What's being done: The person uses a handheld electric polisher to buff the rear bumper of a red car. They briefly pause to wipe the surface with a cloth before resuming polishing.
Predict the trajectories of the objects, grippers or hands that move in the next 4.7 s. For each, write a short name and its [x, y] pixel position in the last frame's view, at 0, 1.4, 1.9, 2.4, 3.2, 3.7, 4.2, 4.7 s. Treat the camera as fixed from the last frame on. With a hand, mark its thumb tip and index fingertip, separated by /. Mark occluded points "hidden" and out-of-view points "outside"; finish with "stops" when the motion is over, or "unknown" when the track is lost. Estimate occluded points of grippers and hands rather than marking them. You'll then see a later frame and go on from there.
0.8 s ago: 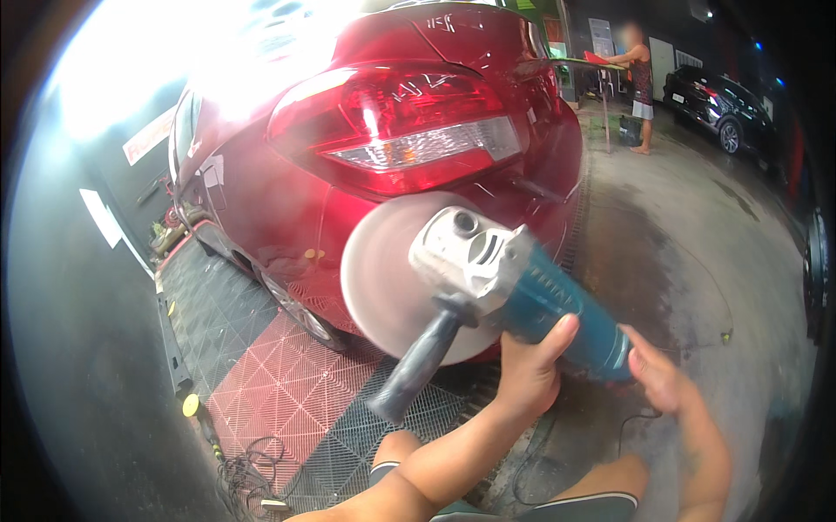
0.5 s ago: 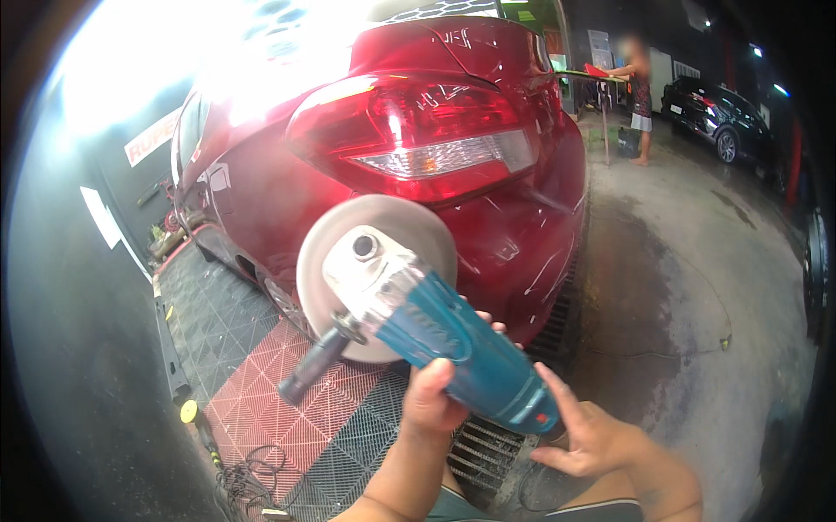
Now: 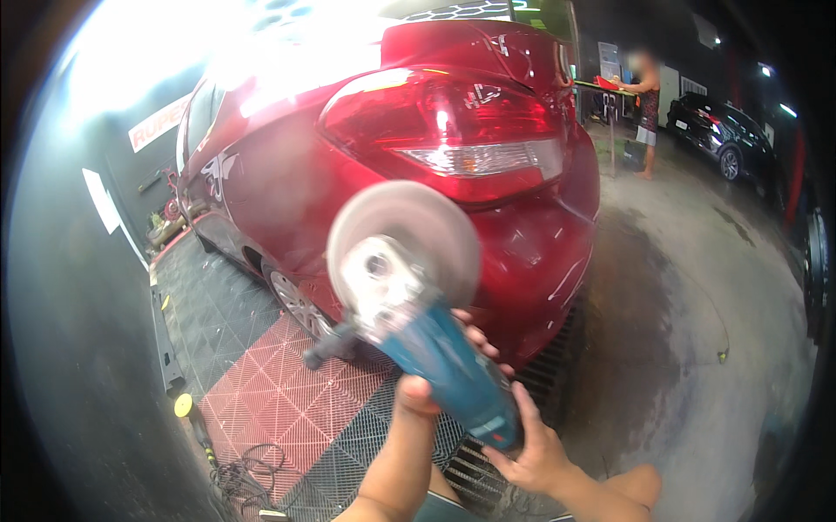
teal electric polisher with round pad: [411, 326] [448, 366] [401, 351] [467, 361] [443, 352] [446, 350] [422, 349] [466, 355]
left hand: [420, 389]/[466, 313] [461, 427]/[493, 362] [417, 408]/[444, 341] [485, 421]/[513, 357] [462, 415]/[488, 345] [465, 412]/[493, 345] [442, 409]/[472, 341] [483, 417]/[509, 354]
right hand: [489, 452]/[520, 382] [481, 455]/[512, 409] [468, 442]/[491, 389] [490, 451]/[521, 406] [487, 446]/[517, 393] [486, 446]/[517, 395] [472, 448]/[507, 391] [484, 456]/[523, 404]

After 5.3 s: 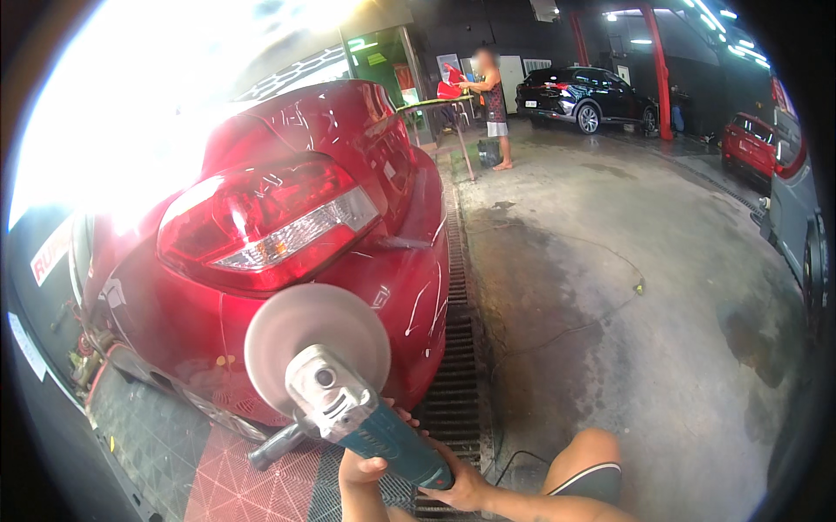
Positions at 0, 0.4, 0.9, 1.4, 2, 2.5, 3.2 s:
teal electric polisher with round pad: [353, 418] [345, 418] [344, 418] [341, 417] [380, 411] [340, 427] outside
left hand: [381, 463]/[388, 400] [376, 466]/[382, 402] [376, 466]/[378, 402] [372, 465]/[377, 402] [406, 465]/[407, 402] [378, 476]/[383, 390] unknown
right hand: [419, 491]/[429, 437] [419, 494]/[427, 435] [418, 492]/[425, 438] [415, 490]/[423, 435] [435, 495]/[441, 441] [442, 502]/[442, 439] [705, 294]/[695, 286]

